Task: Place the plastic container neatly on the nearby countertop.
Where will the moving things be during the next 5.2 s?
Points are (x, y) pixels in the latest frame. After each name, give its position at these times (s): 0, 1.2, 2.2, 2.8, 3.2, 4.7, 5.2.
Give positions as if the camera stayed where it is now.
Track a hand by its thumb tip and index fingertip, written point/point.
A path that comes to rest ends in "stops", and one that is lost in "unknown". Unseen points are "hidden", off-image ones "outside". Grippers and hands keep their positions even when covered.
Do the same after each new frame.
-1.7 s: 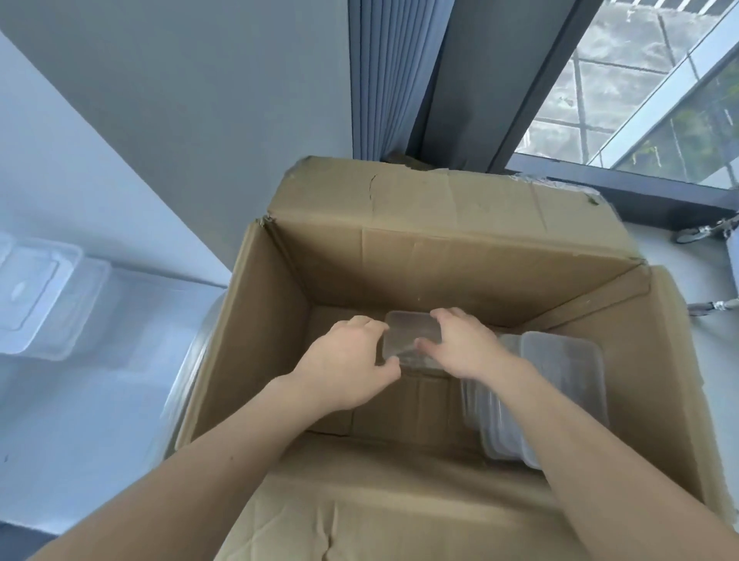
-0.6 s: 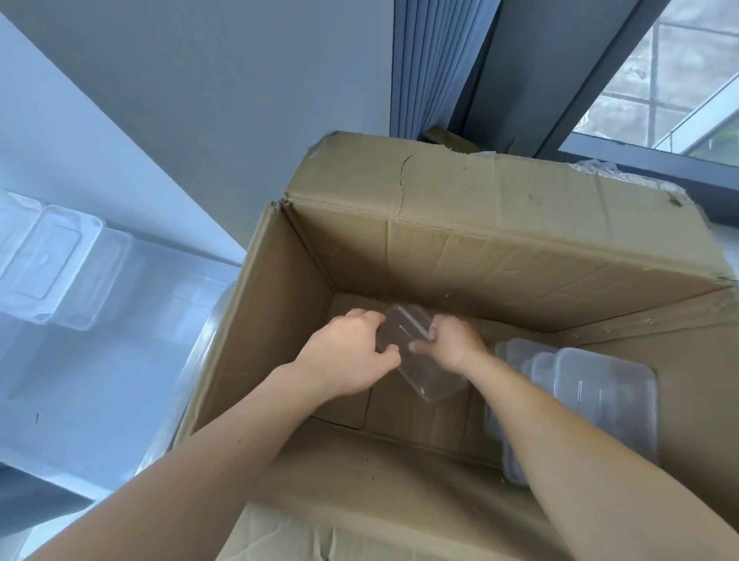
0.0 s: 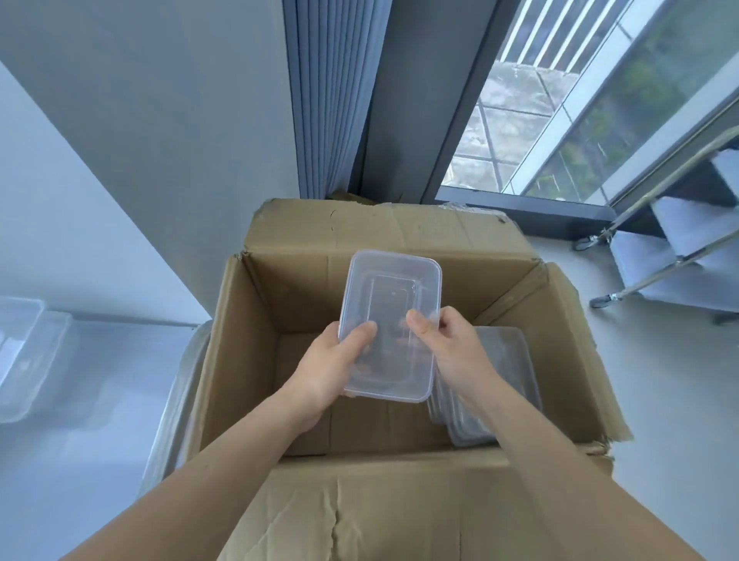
clear lidded plastic container: (390, 326) (424, 337) (83, 427) outside outside outside outside
clear lidded plastic container: (499, 376) (488, 382) (285, 307) outside (35, 427) (31, 405) (3, 414)
left hand: (377, 321)/(382, 326) (420, 334)/(408, 339) (42, 470)/(63, 459) outside outside outside outside
right hand: (401, 310)/(418, 330) (484, 369)/(524, 353) (276, 288)/(286, 275) outside outside/(34, 401) (19, 378)/(52, 378) (1, 386)/(35, 386)

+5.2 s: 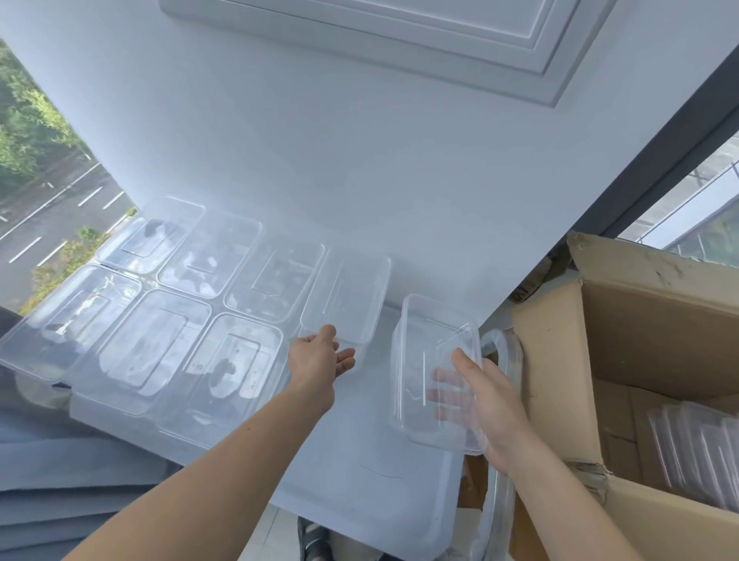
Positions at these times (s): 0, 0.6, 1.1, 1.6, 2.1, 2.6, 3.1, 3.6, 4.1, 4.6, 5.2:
clear lidded plastic container: (439, 372) (380, 424) (324, 418) (317, 414) (306, 409) stops
left hand: (333, 332)/(331, 338) (316, 433)/(338, 435) (277, 465)/(280, 452) (269, 451)/(280, 463) (276, 486)/(268, 496) (432, 520)/(419, 465) outside outside outside outside/(725, 437) outside
right hand: (452, 351)/(446, 355) (392, 405)/(394, 403) (334, 409)/(343, 419) (328, 407)/(335, 422) (341, 427)/(361, 426) (455, 507)/(475, 460) outside outside outside outside outside

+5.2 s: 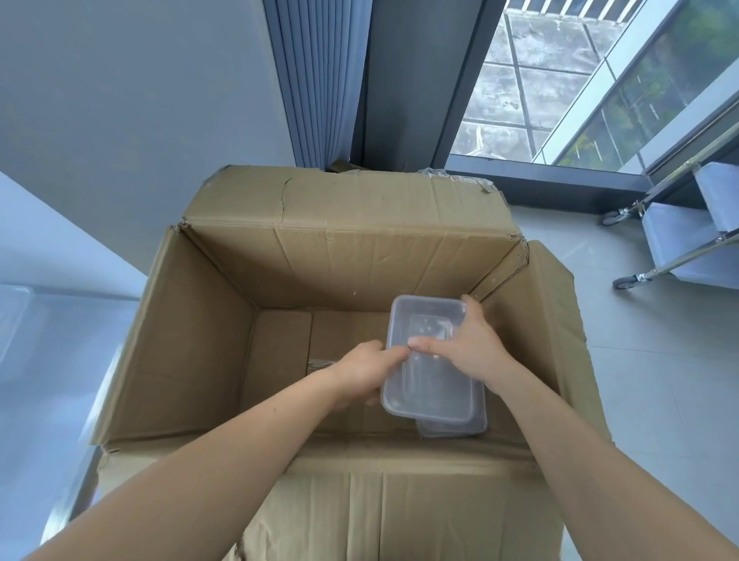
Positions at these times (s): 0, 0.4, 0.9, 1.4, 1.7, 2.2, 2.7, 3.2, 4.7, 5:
clear lidded plastic container: (430, 357) (357, 329) (358, 341) (347, 327) (335, 316) (247, 315) outside outside outside outside
clear lidded plastic container: (455, 411) (448, 379) (445, 383) (450, 378) (429, 346) (369, 334) (25, 479) outside (85, 371) (109, 356)
left hand: (407, 351)/(398, 367) (340, 317)/(343, 332) (350, 334)/(345, 346) (333, 323)/(338, 328) (332, 320)/(327, 330) (231, 341)/(227, 318) outside outside outside outside
right hand: (409, 340)/(465, 293) (435, 364)/(447, 328) (437, 379)/(452, 332) (431, 350)/(421, 332) (420, 305)/(427, 301) (373, 318)/(380, 292) (73, 436)/(96, 407) outside/(36, 415) (59, 407)/(100, 358) (66, 393)/(116, 349)

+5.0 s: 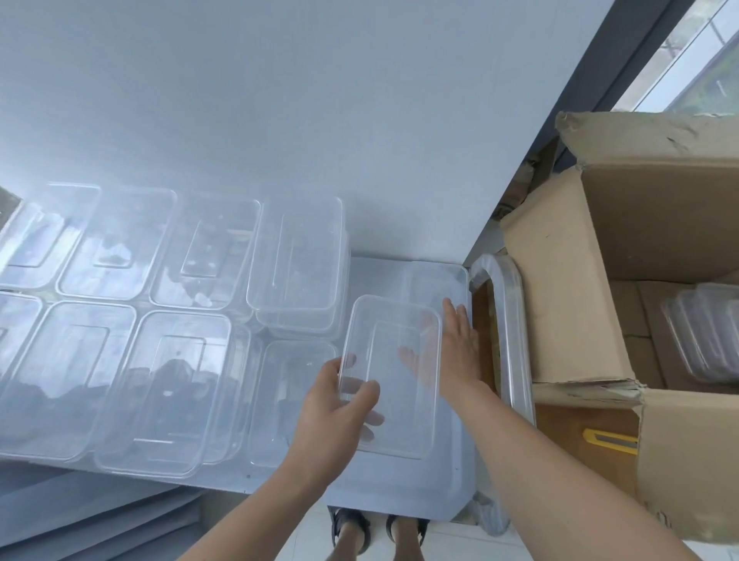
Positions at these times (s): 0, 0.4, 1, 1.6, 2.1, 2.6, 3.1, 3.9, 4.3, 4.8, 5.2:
clear lidded plastic container: (390, 376) (391, 369) (381, 381) (377, 379) (385, 375) (404, 351) (425, 292) (412, 289) (414, 289) (414, 295) (411, 287)
clear lidded plastic container: (436, 310) (435, 306) (425, 304) (410, 300) stops
left hand: (373, 382)/(356, 354) (374, 376)/(360, 347) (368, 387)/(351, 358) (359, 385)/(346, 359) (362, 380)/(354, 352) (382, 354)/(371, 339) (415, 309)/(412, 279) (397, 319)/(408, 277) (393, 308)/(357, 283) (376, 309)/(353, 286) (370, 312)/(352, 288)
right hand: (402, 345)/(429, 305) (404, 341)/(426, 308) (404, 347)/(416, 301) (394, 332)/(417, 290) (400, 321)/(419, 285) (426, 335)/(419, 335) (427, 302)/(427, 320) (437, 312)/(430, 330) (446, 305)/(464, 302) (444, 316)/(446, 326) (450, 305)/(449, 300)

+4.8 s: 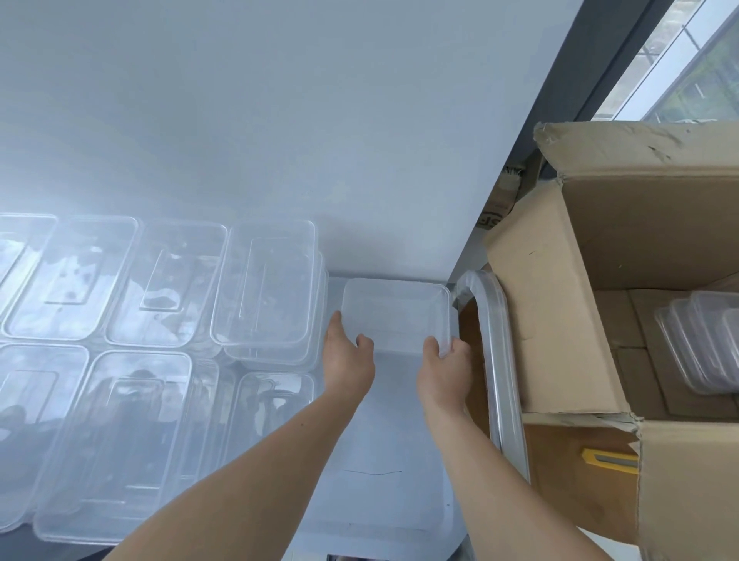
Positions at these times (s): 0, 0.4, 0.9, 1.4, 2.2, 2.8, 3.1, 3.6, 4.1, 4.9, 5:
clear lidded plastic container: (721, 338) (721, 338) (721, 338) (721, 338) (721, 338) (721, 338) (721, 338) outside outside (694, 324) (702, 325)
clear lidded plastic container: hidden hidden hidden hidden hidden hidden hidden hidden outside (732, 354) outside
left hand: (357, 334)/(332, 309) (350, 336)/(331, 311) (360, 339)/(327, 317) (391, 412)/(357, 368) outside outside outside outside outside (730, 304)/(687, 303) outside/(686, 286)
right hand: (429, 338)/(431, 347) (435, 325)/(434, 320) (422, 327)/(449, 328) (427, 400)/(450, 352) outside outside outside outside/(728, 311) outside (726, 343)/(717, 303) (738, 338)/(728, 302)

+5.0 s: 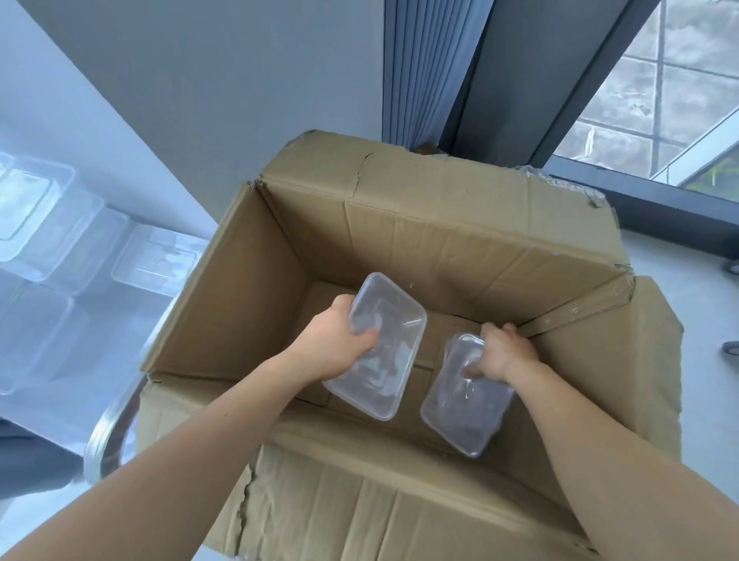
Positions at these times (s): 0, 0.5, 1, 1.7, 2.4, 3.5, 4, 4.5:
clear lidded plastic container: (376, 346) (240, 320) outside outside outside outside outside outside
clear lidded plastic container: (469, 394) (402, 348) outside outside (70, 277) (133, 255) (111, 256) (111, 256)
left hand: (376, 328)/(364, 307) (237, 292)/(244, 250) outside outside outside outside outside outside
right hand: (459, 375)/(482, 344) (396, 276)/(412, 255) outside outside (101, 288)/(113, 295) (152, 272)/(156, 286) (141, 272)/(141, 290) (41, 272)/(88, 264)

